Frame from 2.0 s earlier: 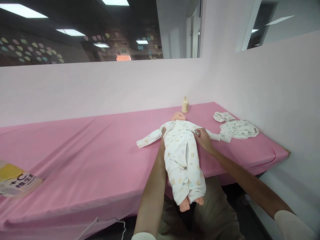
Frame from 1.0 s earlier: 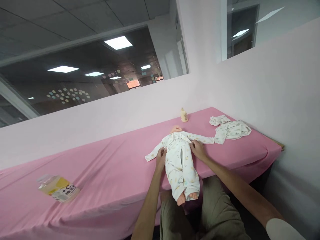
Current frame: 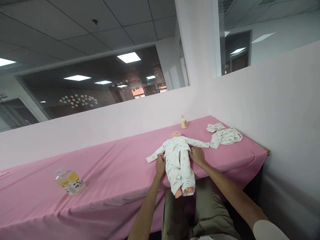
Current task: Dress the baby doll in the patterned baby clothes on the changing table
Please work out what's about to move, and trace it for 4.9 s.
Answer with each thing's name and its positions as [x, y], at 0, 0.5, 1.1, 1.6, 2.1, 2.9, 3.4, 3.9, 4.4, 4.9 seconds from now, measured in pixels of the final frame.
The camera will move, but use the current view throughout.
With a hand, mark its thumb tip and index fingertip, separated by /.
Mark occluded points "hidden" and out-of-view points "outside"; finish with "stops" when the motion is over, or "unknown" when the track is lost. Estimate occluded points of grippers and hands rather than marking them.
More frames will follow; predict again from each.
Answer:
right hand: [190, 150]/[191, 153] [191, 156]/[190, 158] [188, 150]/[186, 150] [188, 153]/[185, 152] [188, 155]/[186, 155] [173, 142]/[173, 142] [175, 138]/[176, 139] [178, 136]/[178, 137] [177, 139]/[176, 139] [176, 140]/[178, 139]

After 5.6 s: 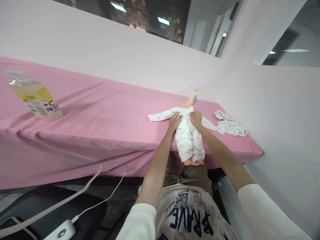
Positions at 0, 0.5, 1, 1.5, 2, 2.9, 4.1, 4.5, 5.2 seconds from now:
left hand: [182, 116]/[181, 112] [182, 116]/[181, 112] [182, 116]/[181, 112] [181, 116]/[181, 112] [181, 115]/[181, 112] [188, 115]/[189, 114] [187, 117]/[189, 117] stops

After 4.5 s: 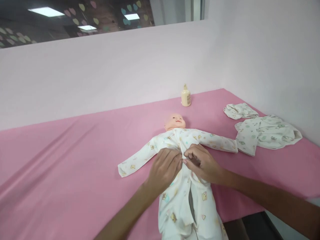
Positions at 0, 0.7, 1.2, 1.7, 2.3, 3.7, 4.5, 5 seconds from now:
white baby shirt with bear print: [180, 145] [182, 146] [182, 147] [182, 147] [181, 147] [184, 144] [179, 143] [194, 141]
left hand: [179, 160]/[183, 160] [177, 160]/[181, 161] [177, 161]/[181, 162] [178, 162]/[181, 162] [178, 161]/[182, 162] [178, 160]/[182, 161] [153, 147]/[153, 153] [126, 161]/[124, 166]
right hand: [185, 161]/[187, 161] [184, 160]/[186, 161] [184, 161]/[185, 161] [184, 161]/[185, 161] [184, 161]/[186, 161] [184, 159]/[187, 159] [203, 140]/[204, 143] [235, 132]/[237, 134]

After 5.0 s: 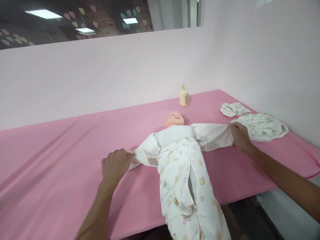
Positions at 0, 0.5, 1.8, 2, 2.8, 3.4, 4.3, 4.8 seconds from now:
baby doll: [183, 164] [184, 168] [197, 163] [196, 163] [186, 163] [181, 157] stops
white baby shirt with bear print: [193, 135] [181, 136] [164, 155] [163, 154] [199, 137] [200, 134] [206, 137] [207, 138]
left hand: [128, 155]/[126, 160] [151, 143]/[152, 144] [137, 155]/[136, 158] [137, 156]/[137, 157] unknown
right hand: [230, 127]/[231, 129] [160, 146]/[158, 142] [151, 147]/[150, 143] [149, 142]/[148, 137] [215, 124]/[218, 128] [227, 125]/[225, 132] [206, 128]/[207, 127] [213, 124]/[211, 127]

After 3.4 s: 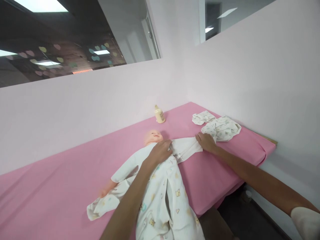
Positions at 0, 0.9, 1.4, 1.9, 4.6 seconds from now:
white baby shirt with bear print: [174, 149] [180, 151] [181, 151] [181, 151] [175, 151]
left hand: [170, 150]/[173, 144] [176, 148]/[177, 148] [177, 147]/[181, 143] [170, 143]/[173, 140] [140, 171]/[146, 165]
right hand: [197, 134]/[198, 141] [180, 141]/[182, 141] [185, 137]/[185, 139] [195, 139]/[195, 141] [164, 150]/[162, 155]

